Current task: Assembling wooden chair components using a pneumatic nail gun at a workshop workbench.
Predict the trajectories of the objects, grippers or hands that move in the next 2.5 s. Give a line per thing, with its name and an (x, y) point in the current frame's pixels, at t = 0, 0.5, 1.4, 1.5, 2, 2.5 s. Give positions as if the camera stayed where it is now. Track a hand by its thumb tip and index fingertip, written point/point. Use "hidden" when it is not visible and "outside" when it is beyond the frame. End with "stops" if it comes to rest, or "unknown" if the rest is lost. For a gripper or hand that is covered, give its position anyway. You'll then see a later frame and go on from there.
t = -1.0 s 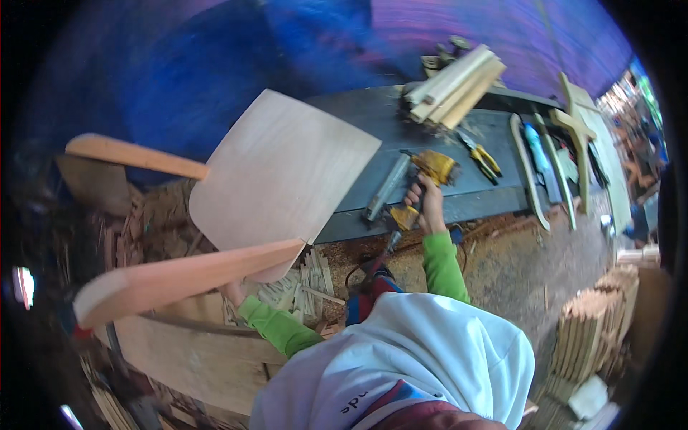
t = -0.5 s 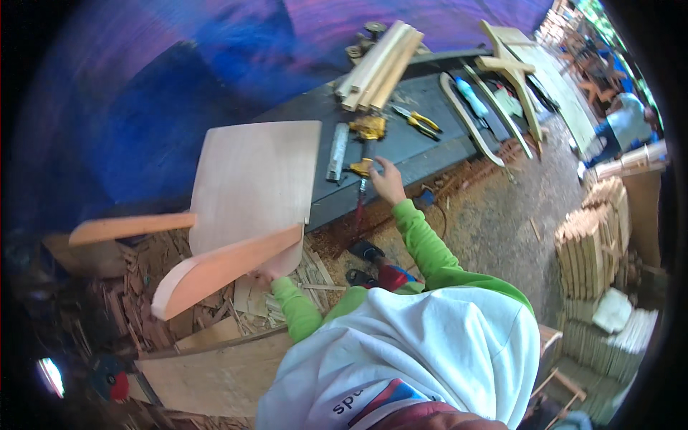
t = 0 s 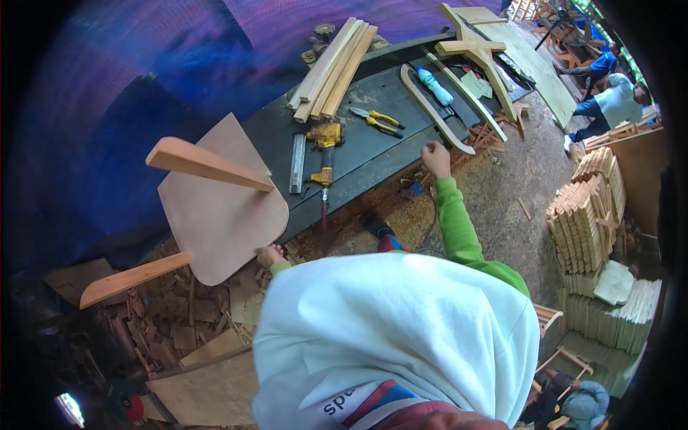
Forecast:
curved wooden piece with hooked ends: (432, 112) (426, 113) (332, 113) (295, 142) (291, 293) (286, 224)
slightly bowed yellowish wooden slat: (349, 71) (349, 71) (349, 71) (349, 71) (353, 76) (414, 57)
left hand: (254, 249)/(270, 245) (312, 179)/(312, 182) (343, 121)/(343, 127) (312, 155)/(307, 153) (298, 291)/(298, 283) (295, 240)/(306, 225)
right hand: (422, 147)/(429, 143) (427, 123)/(434, 117) (379, 137)/(374, 133) (360, 106)/(357, 110) (351, 74)/(351, 83) (412, 59)/(409, 45)

